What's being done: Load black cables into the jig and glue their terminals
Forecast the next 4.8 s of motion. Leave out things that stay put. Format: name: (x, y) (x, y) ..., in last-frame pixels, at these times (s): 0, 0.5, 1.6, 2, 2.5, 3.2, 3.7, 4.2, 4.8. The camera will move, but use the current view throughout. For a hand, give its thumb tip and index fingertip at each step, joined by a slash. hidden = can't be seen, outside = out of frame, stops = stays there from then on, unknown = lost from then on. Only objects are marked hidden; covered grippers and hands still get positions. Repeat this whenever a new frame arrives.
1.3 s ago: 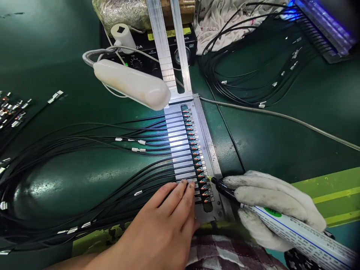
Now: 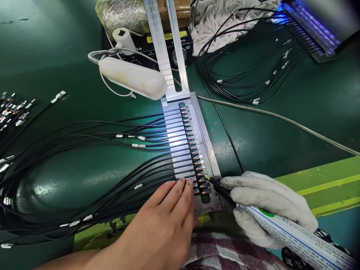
white glue syringe with black tip: (277, 224) (276, 223) (285, 234) (283, 234) (284, 235) (285, 237) (285, 236) (283, 234) (295, 243)
left hand: (199, 220)/(198, 198) (197, 219)/(198, 197) (198, 222)/(198, 198) (198, 229)/(201, 205) (198, 229)/(201, 205) (201, 228)/(200, 203) (200, 227)/(200, 204) (200, 226)/(201, 202) (200, 231)/(201, 205)
right hand: (236, 204)/(234, 195) (233, 204)/(233, 196) (242, 213)/(241, 204) (240, 212)/(237, 205) (241, 213)/(238, 205) (242, 215)/(238, 207) (242, 216)/(239, 207) (241, 214)/(238, 203) (245, 217)/(244, 208)

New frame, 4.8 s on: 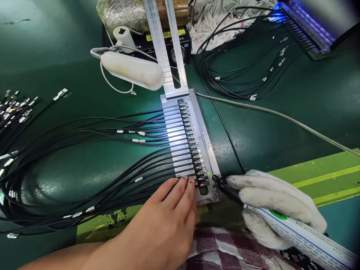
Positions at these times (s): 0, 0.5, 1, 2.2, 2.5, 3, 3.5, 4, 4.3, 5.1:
white glue syringe with black tip: (286, 225) (278, 229) (280, 230) (284, 234) (288, 242) (283, 237) (285, 239) (288, 242) (287, 242) (284, 236)
left hand: (198, 220)/(199, 196) (197, 223)/(200, 202) (199, 222)/(200, 202) (202, 223)/(203, 200) (201, 233)/(204, 210) (202, 231)/(206, 209) (201, 230)/(205, 208) (202, 228)/(207, 206) stops
right hand: (241, 205)/(239, 196) (238, 211)/(235, 201) (239, 211)/(236, 201) (241, 215)/(239, 207) (245, 223)/(242, 213) (242, 220)/(238, 208) (243, 221)/(239, 211) (245, 223)/(241, 213) (245, 223)/(241, 213) (243, 220)/(240, 207)

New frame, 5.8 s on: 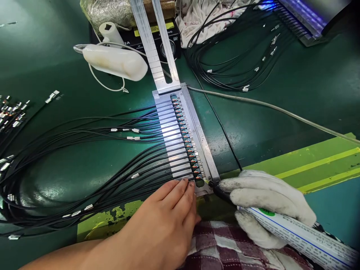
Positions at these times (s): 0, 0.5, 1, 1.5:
white glue syringe with black tip: (276, 223) (281, 226) outside outside
right hand: (237, 210)/(233, 200) (235, 208)/(234, 198) (324, 130)/(284, 127) outside

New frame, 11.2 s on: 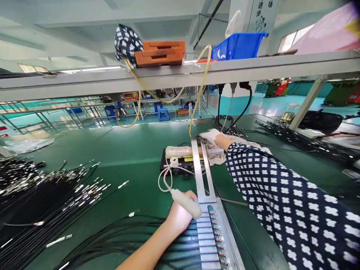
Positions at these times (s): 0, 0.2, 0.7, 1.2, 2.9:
bunch of black cables with terminals: (132, 236) (128, 243) (122, 257) (120, 255) (108, 260)
left hand: (196, 204)/(197, 202) (178, 242)/(181, 213) (136, 254)/(137, 252) (140, 239)/(124, 253) outside/(146, 231)
right hand: (198, 132)/(200, 132) (214, 162)/(213, 162) (234, 254)/(228, 234) (234, 252)/(229, 223) (236, 255)/(229, 226)

